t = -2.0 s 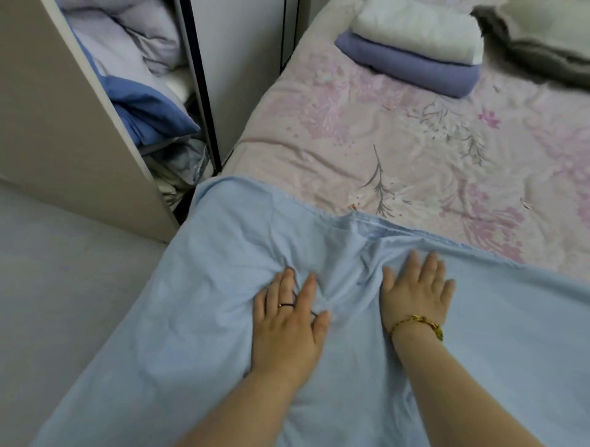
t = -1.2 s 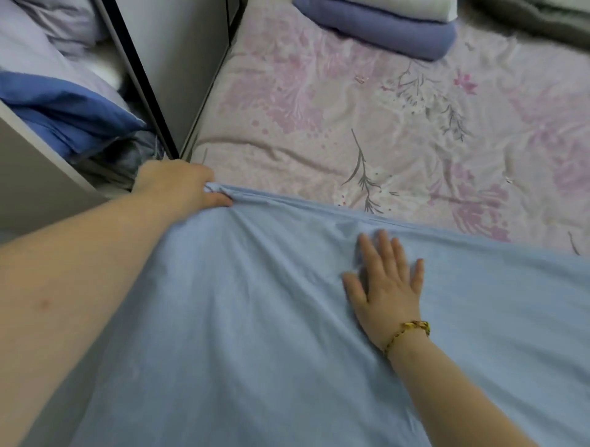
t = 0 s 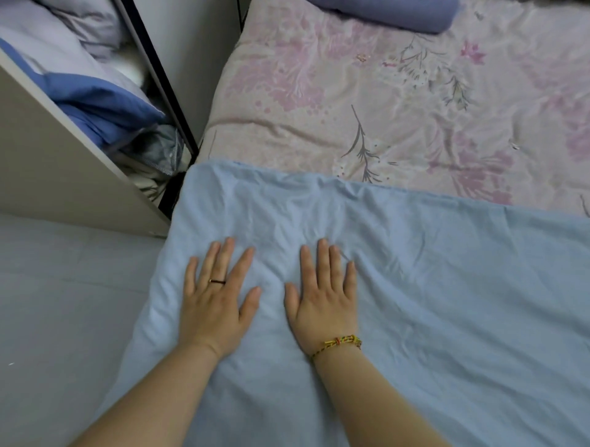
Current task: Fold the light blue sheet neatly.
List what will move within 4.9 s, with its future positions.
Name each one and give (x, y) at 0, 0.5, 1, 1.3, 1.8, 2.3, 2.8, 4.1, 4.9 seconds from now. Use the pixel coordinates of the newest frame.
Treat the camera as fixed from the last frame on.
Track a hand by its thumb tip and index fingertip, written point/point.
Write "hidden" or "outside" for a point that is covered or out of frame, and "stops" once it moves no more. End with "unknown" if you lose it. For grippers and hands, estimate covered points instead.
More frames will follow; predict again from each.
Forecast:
light blue sheet: (516, 313) (503, 315) (502, 437) outside outside (566, 440) (527, 437) hidden hidden
left hand: (257, 271)/(246, 245) (257, 282)/(247, 245) (248, 319)/(271, 285) (244, 324)/(264, 292) (250, 326)/(271, 296) (294, 226)/(313, 179) (198, 219)/(209, 210) outside/(14, 112) outside
right hand: (291, 281)/(311, 248) (293, 280)/(311, 245) (272, 358)/(299, 324) (207, 437)/(249, 382) (207, 434)/(246, 388) outside outside unknown

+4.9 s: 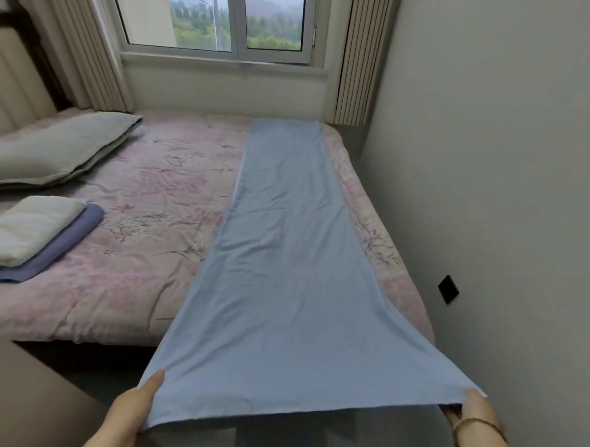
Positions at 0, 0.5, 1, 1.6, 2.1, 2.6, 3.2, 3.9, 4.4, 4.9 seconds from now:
light blue sheet: (290, 249) (291, 235) (291, 242) (304, 195) (291, 204) (292, 214) (297, 218) (307, 213) (312, 217) (317, 214)
left hand: (169, 367)/(161, 388) (154, 319)/(168, 321) (150, 348)/(166, 357) (189, 259)/(197, 262) (224, 231)/(222, 234) (265, 283)/(255, 272) (315, 299)/(304, 282) (344, 269)/(342, 246) (349, 287)/(360, 286) (344, 273)/(338, 274)
right hand: (459, 384)/(455, 384) (503, 353)/(506, 357) (479, 380)/(477, 381) (414, 253)/(411, 252) (367, 242)/(373, 244) (371, 297)/(368, 292) (371, 305)/(372, 309) (358, 294)/(358, 301) (374, 311)/(371, 319) (370, 315)/(365, 317)

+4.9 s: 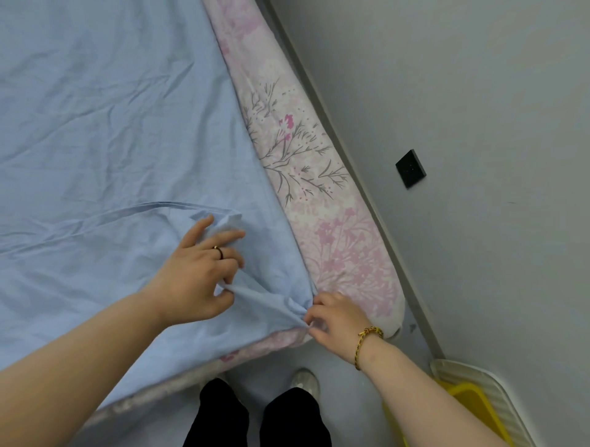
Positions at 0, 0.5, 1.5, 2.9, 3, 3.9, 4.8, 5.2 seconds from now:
light blue sheet: (120, 138) (111, 144) (103, 123) outside outside hidden hidden hidden
left hand: (231, 285)/(220, 286) (234, 308)/(229, 312) (266, 179)/(267, 146) outside outside unknown
right hand: (303, 322)/(297, 315) (302, 303)/(310, 304) (299, 261)/(292, 261) (281, 211)/(267, 212) (299, 242)/(283, 248) outside outside outside

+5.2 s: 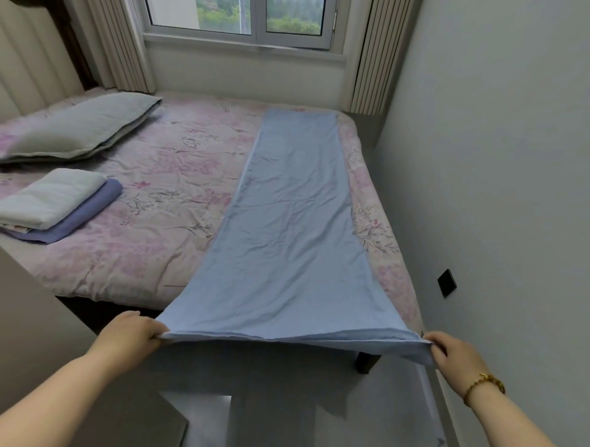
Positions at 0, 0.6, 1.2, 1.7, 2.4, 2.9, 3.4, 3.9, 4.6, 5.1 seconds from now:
light blue sheet: (290, 226) (288, 192) (288, 189) (289, 200) (290, 207) (290, 209) (292, 204) (300, 193) (295, 205) (292, 189)
left hand: (163, 328)/(161, 345) (203, 236)/(201, 236) (237, 207)/(230, 206) (235, 230)/(233, 224) (242, 252)/(232, 242) (227, 285)/(214, 305) (243, 264)/(249, 264) (237, 245)/(233, 246) (219, 245)/(213, 249) (238, 196)/(233, 207)
right hand: (430, 343)/(415, 345) (396, 241)/(391, 241) (368, 220)/(366, 222) (336, 234)/(346, 222) (346, 256)/(354, 248) (347, 294)/(350, 297) (338, 284)/(336, 281) (364, 262)/(365, 264) (366, 258)/(366, 259) (350, 207)/(348, 217)

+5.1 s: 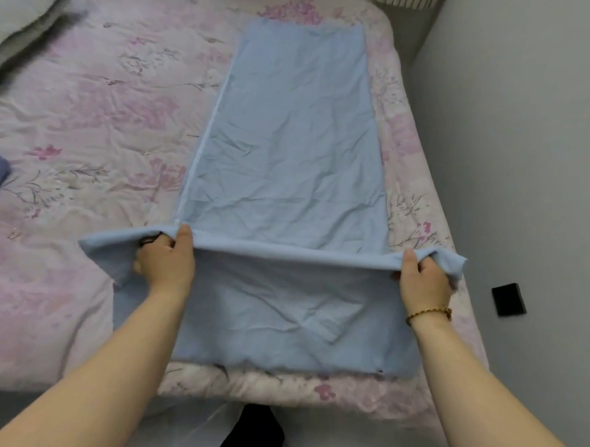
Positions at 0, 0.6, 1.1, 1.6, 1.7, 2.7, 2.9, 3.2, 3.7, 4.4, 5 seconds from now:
light blue sheet: (290, 203) (283, 198) (281, 206) (282, 212) (284, 213) (285, 203) (283, 207) (298, 279) (305, 384) (288, 243) (283, 210)
left hand: (178, 225)/(174, 240) (236, 283)/(222, 262) (217, 313)/(197, 297) (236, 334)/(216, 313) (236, 333)/(217, 312) (185, 303)/(186, 301) (169, 303)/(172, 296) (139, 390)/(139, 388) outside (166, 258)/(169, 255) (250, 285)/(239, 262)
right hand: (409, 246)/(400, 256) (381, 302)/(395, 302) (396, 338)/(411, 336) (427, 355)/(423, 357) (435, 358)/(431, 359) (375, 332)/(373, 335) (387, 334)/(386, 330) (450, 424)/(446, 406) outside (450, 277)/(438, 295) (378, 308)/(394, 298)

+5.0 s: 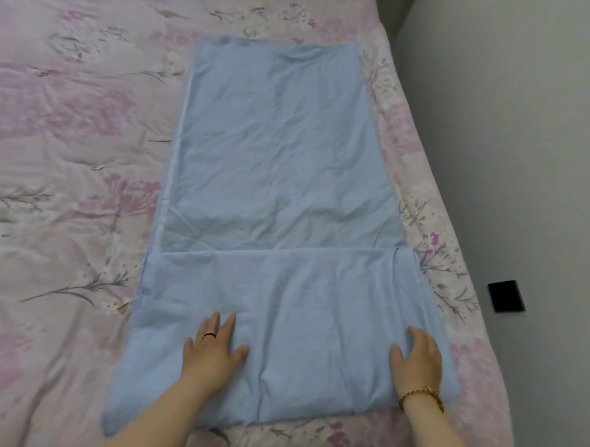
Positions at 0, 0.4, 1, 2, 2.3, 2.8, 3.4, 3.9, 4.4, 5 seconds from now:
light blue sheet: (277, 235) (283, 242) (292, 242) (293, 244) (293, 244) (298, 252) (297, 264) (289, 374) (287, 405) (282, 229)
left hand: (246, 333)/(229, 302) (289, 345)/(267, 312) (289, 339)/(266, 312) (288, 334)/(264, 308) (280, 338)/(258, 309) (252, 379)/(223, 356) (166, 367)/(170, 360) outside outside (73, 234)/(74, 233)
right hand: (393, 344)/(408, 328) (421, 377)/(423, 391) (444, 333)/(447, 336) (421, 255)/(419, 261) (432, 315)/(439, 333) (472, 362)/(463, 370) (456, 340)/(450, 329) outside outside/(576, 417) (446, 209)/(440, 195)

